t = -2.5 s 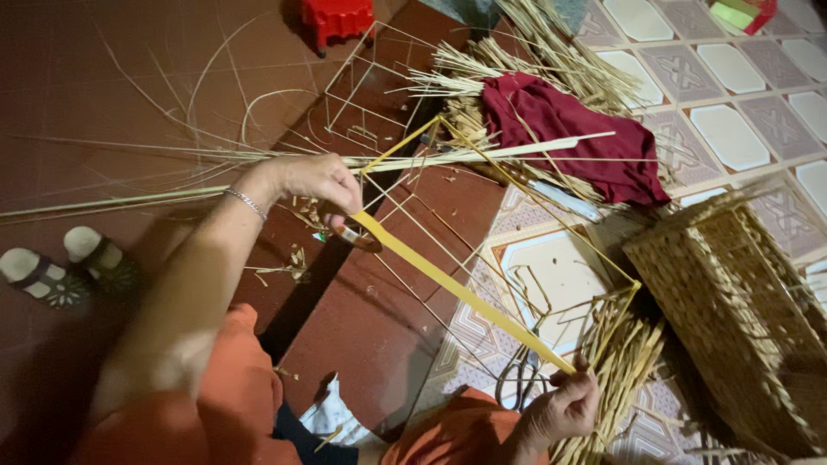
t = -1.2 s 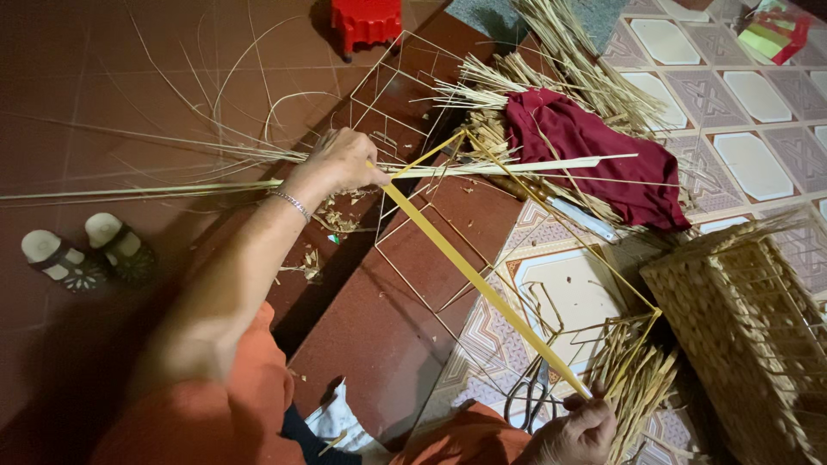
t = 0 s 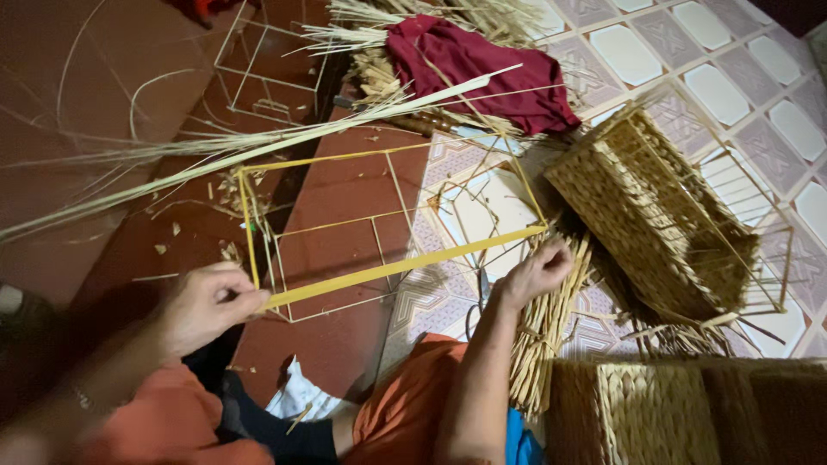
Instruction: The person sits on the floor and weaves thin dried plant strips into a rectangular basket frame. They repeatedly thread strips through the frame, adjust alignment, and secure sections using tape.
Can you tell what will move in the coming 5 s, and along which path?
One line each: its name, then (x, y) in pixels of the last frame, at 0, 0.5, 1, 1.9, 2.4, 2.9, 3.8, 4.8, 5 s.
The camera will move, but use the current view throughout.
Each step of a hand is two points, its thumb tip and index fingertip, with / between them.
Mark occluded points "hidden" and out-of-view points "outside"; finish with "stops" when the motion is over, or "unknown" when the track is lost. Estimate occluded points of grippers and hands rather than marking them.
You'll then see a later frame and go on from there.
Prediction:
rectangular wire basket frame: (381, 230) (381, 227) (383, 227) (394, 218) (392, 217) (401, 223) (398, 216) stops
left hand: (263, 299)/(256, 303) (265, 300)/(266, 288) (271, 311)/(271, 301) (270, 302)/(279, 285) (278, 302)/(275, 292) (281, 293)/(288, 284) (285, 291)/(286, 288) (297, 292)/(284, 294) (298, 293)/(284, 294)
right hand: (553, 236)/(547, 239) (500, 236)/(502, 242) (501, 235)/(517, 229) (541, 240)/(535, 225) (503, 236)/(497, 239) (450, 248)/(450, 242) (446, 246)/(444, 238) (452, 245)/(460, 226) (452, 242)/(457, 229)

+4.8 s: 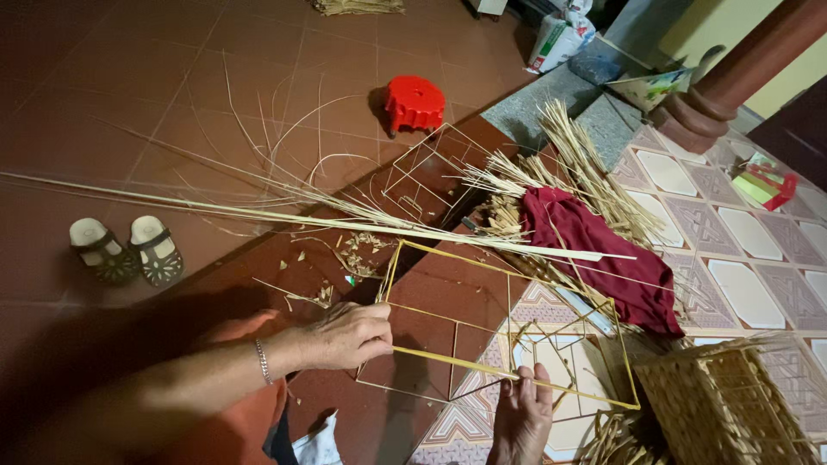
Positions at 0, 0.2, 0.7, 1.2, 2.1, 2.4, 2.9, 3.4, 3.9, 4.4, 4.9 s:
left hand: (390, 349)/(378, 346) (391, 350)/(379, 346) (382, 351)/(388, 345) (389, 353)/(387, 349) (395, 353)/(389, 350) (386, 354)/(395, 346) (396, 355)/(389, 351) (398, 357)/(388, 353) (390, 356)/(386, 349) (383, 357)/(381, 347) (359, 342)/(358, 333)
right hand: (527, 382)/(539, 369) (528, 380)/(535, 371) (522, 381)/(526, 379) (500, 374)/(481, 372) (491, 369)/(485, 373) (494, 374)/(488, 372) (429, 361)/(436, 340) (482, 359)/(472, 341) (507, 369)/(482, 374) (531, 375)/(519, 368) (580, 401)/(570, 389)

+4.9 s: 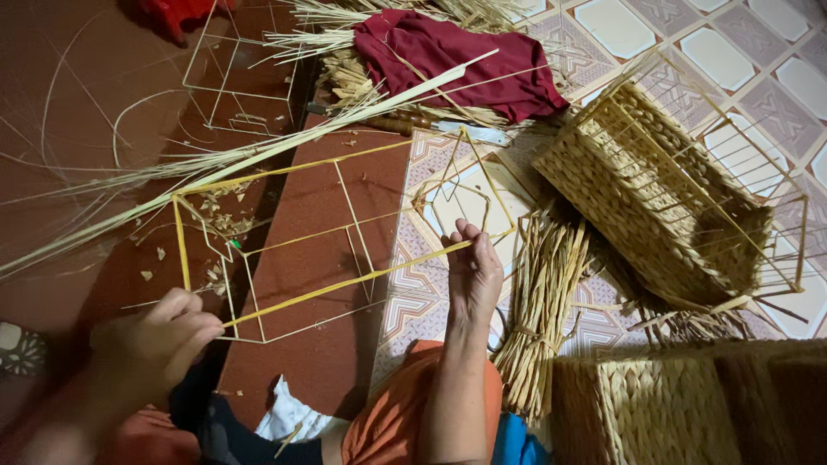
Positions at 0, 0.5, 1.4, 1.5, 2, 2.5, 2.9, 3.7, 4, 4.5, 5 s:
rectangular wire basket frame: (349, 232) (342, 235) (362, 223) (363, 222) (371, 219) (373, 214) (374, 216) (374, 215) (373, 216) (375, 218) (379, 212)
left hand: (220, 333)/(215, 324) (207, 331)/(205, 321) (268, 330)/(252, 325) (263, 335)/(253, 322) (231, 314)/(236, 288) (235, 192)/(240, 197) (257, 185)/(257, 186) (295, 167)/(299, 166) (326, 156)/(326, 175) (338, 148)/(338, 161) (349, 147)/(347, 159)
right hand: (483, 237)/(471, 230) (504, 239)/(494, 235) (417, 245)/(411, 250) (411, 248)/(407, 250) (394, 253)/(396, 253) (398, 255)/(400, 254) (395, 259)/(398, 257) (391, 261)/(394, 256) (390, 262)/(393, 257) (389, 262)/(392, 257) (393, 255)/(395, 253)

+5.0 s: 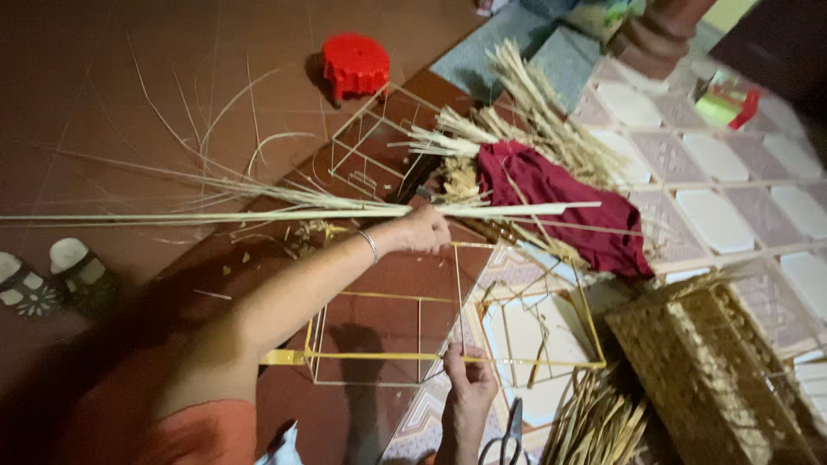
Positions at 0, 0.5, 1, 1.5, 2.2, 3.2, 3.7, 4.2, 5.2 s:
rectangular wire basket frame: (452, 306) (453, 306) (455, 306) (454, 306) (452, 306) (451, 306) (447, 307) (448, 307) (429, 316)
roll of yellow tape: (275, 357) (275, 357) (275, 357) (275, 357) (275, 357) (275, 357) (275, 357) (275, 357) (233, 363)
left hand: (447, 238)/(440, 247) (457, 246)/(456, 252) (436, 251)/(443, 247) (463, 245)/(470, 246) (477, 254)/(477, 253) (511, 257)/(503, 255) (511, 256)/(511, 257) (417, 258)/(415, 251) (296, 366)/(290, 353)
right hand: (452, 352)/(454, 351) (454, 352)/(456, 352) (455, 350)/(457, 349) (456, 346)/(456, 347) (453, 347)/(454, 346) (452, 346)/(455, 346) (446, 355)/(450, 351) (456, 351)/(452, 358) (359, 367)/(360, 357)

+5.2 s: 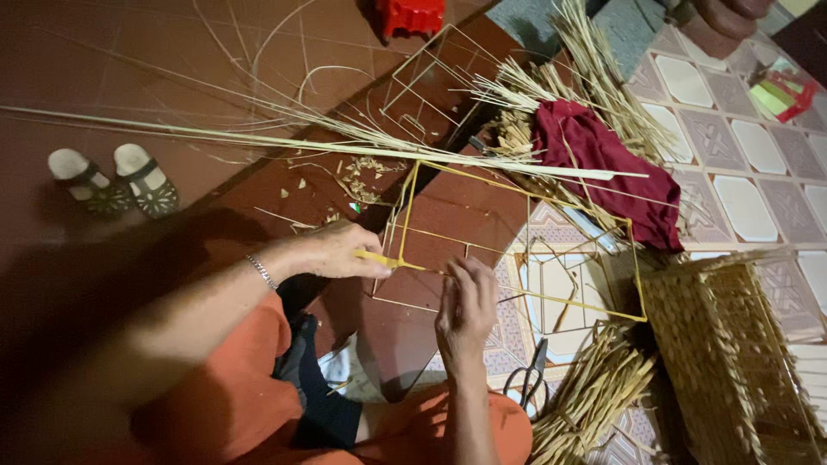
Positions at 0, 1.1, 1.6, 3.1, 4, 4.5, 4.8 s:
rectangular wire basket frame: (510, 245) (506, 250) (509, 233) (521, 244) (519, 241) (530, 232) (543, 227)
roll of yellow tape: (351, 258) (355, 285) (386, 249) (471, 208) (403, 150) hidden hidden
left hand: (382, 275)/(372, 265) (380, 265)/(353, 280) (369, 264)/(360, 252) (506, 189)/(483, 198) (436, 167)/(413, 146) (464, 205)/(458, 195) (484, 215)/(468, 203)
right hand: (448, 279)/(453, 270) (399, 259)/(409, 262) (429, 211)/(435, 209) (619, 309)/(602, 312) (627, 313)/(613, 319) (655, 290)/(641, 283) (630, 260)/(642, 258)

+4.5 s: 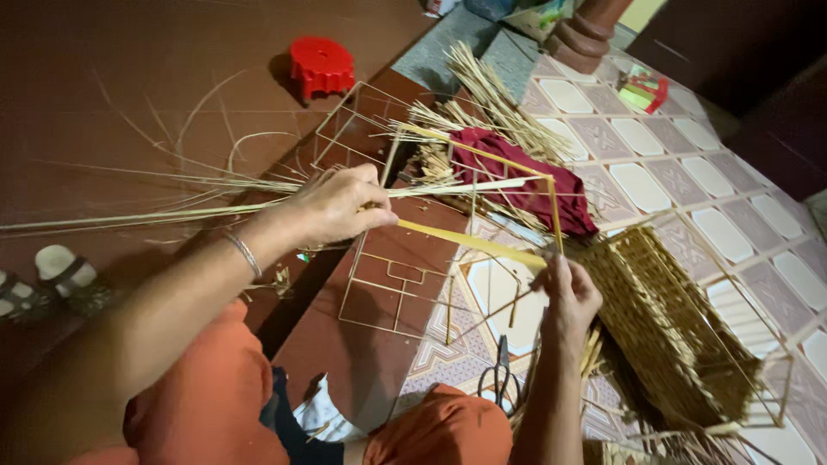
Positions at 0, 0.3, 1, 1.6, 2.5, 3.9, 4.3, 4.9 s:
rectangular wire basket frame: (450, 235) (456, 227) (455, 235) (453, 232) (456, 229) (461, 232) (462, 233) (470, 231)
left hand: (388, 223)/(382, 216) (405, 227)/(391, 221) (415, 230)/(402, 226) (416, 227)/(405, 224) (420, 228)/(409, 228) (429, 236)/(417, 232) stops
right hand: (559, 259)/(550, 257) (529, 238)/(537, 234) (548, 260)/(562, 252) (493, 246)/(500, 229) (484, 238)/(487, 237) (571, 250)/(572, 237) (573, 259)/(574, 235) (436, 405)/(418, 376)

